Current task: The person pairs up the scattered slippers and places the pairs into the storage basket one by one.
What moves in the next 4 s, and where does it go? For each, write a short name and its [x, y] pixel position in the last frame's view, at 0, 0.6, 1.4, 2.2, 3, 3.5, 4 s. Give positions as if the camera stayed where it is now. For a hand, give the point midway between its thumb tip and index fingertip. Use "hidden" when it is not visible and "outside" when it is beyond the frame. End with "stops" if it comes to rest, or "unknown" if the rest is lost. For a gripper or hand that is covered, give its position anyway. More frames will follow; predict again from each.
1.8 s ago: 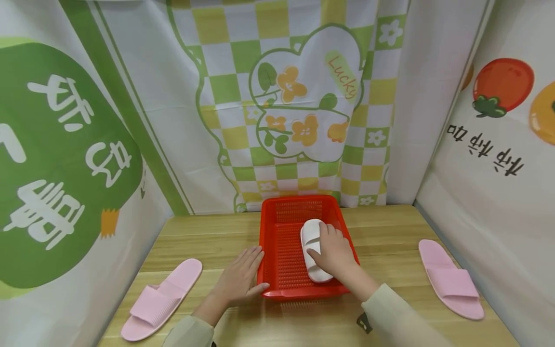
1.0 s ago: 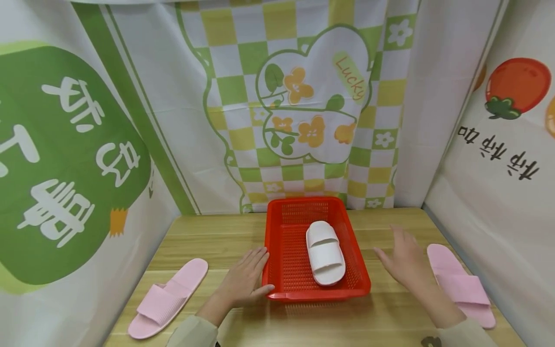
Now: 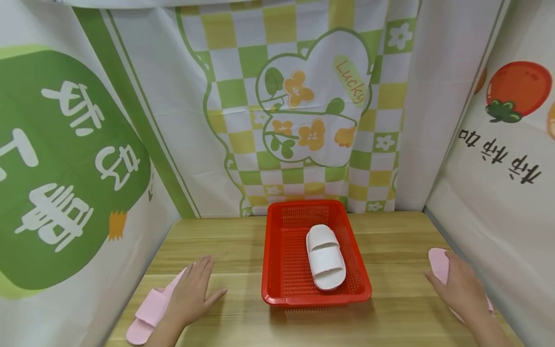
pink slipper: [162, 303] [178, 295] [173, 298] stops
pink slipper: [446, 271] [459, 285] [455, 280] [453, 278] [452, 277] stops
left hand: [214, 270] [181, 275] [170, 289] [164, 298] stops
right hand: [424, 259] [446, 273] [445, 282] stops

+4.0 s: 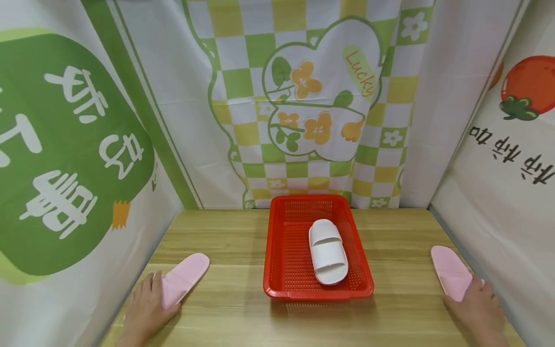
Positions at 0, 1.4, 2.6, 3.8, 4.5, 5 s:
pink slipper: [174, 287] [188, 270] [221, 248] [261, 244] [276, 247] [281, 248]
pink slipper: [457, 280] [443, 255] [433, 239] [406, 223] [381, 221] [364, 230]
left hand: [165, 285] [176, 270] [207, 249] [245, 244] [257, 245] [263, 246]
right hand: [448, 283] [438, 262] [428, 246] [406, 229] [385, 229] [370, 237]

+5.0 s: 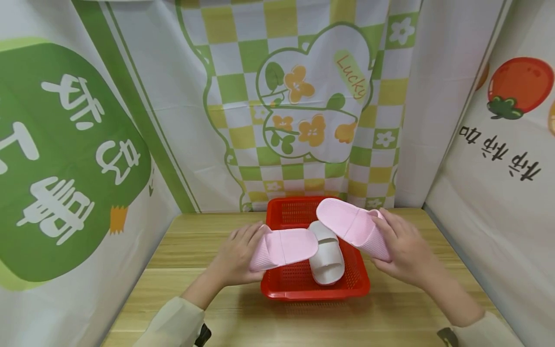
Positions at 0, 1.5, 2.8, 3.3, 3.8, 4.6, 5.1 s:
pink slipper: [277, 249] [277, 256] [284, 263] [288, 266] [290, 268] stops
pink slipper: [358, 228] [328, 253] [323, 264] [321, 266] [319, 267] [316, 269] [315, 271]
left hand: [260, 247] [272, 250] [282, 257] [286, 260] [288, 261] stops
right hand: [364, 235] [335, 255] [322, 264] [317, 265] [313, 266] [310, 266] [308, 266]

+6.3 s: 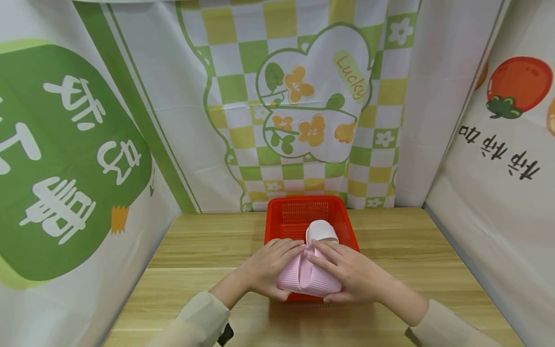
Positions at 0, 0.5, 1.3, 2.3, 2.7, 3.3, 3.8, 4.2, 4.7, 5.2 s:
pink slipper: [291, 274] [292, 273] [292, 271] [291, 265] [290, 263] [292, 249] [298, 240] [302, 235] [304, 228] [302, 226]
pink slipper: [317, 275] [316, 274] [315, 271] [313, 266] [311, 264] [318, 256] [323, 248] [325, 244] [327, 240] [323, 238]
left hand: [291, 266] [291, 266] [290, 263] [288, 259] [286, 257] [272, 254] [260, 257] [263, 260] [265, 263] [264, 266]
right hand: [308, 275] [306, 272] [305, 270] [303, 265] [302, 264] [309, 257] [316, 249] [319, 245] [319, 241] [316, 237]

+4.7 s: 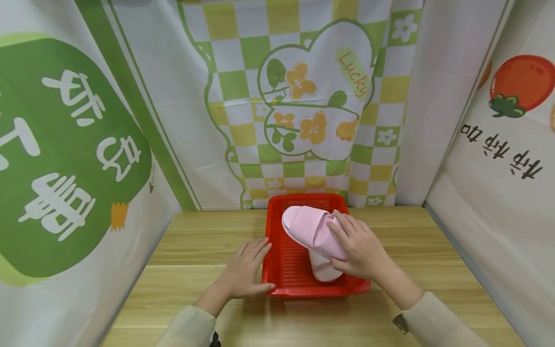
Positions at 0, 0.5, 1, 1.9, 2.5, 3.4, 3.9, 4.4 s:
pink slipper: [305, 227] [303, 224] [301, 220] [299, 214] [295, 215] [293, 219] [292, 224] [289, 223]
pink slipper: [328, 238] [324, 236] [320, 232] [311, 230] [304, 229] [298, 232] [295, 235] [317, 249]
right hand: [321, 239] [317, 235] [313, 231] [304, 228] [297, 227] [290, 228] [287, 232] [284, 232]

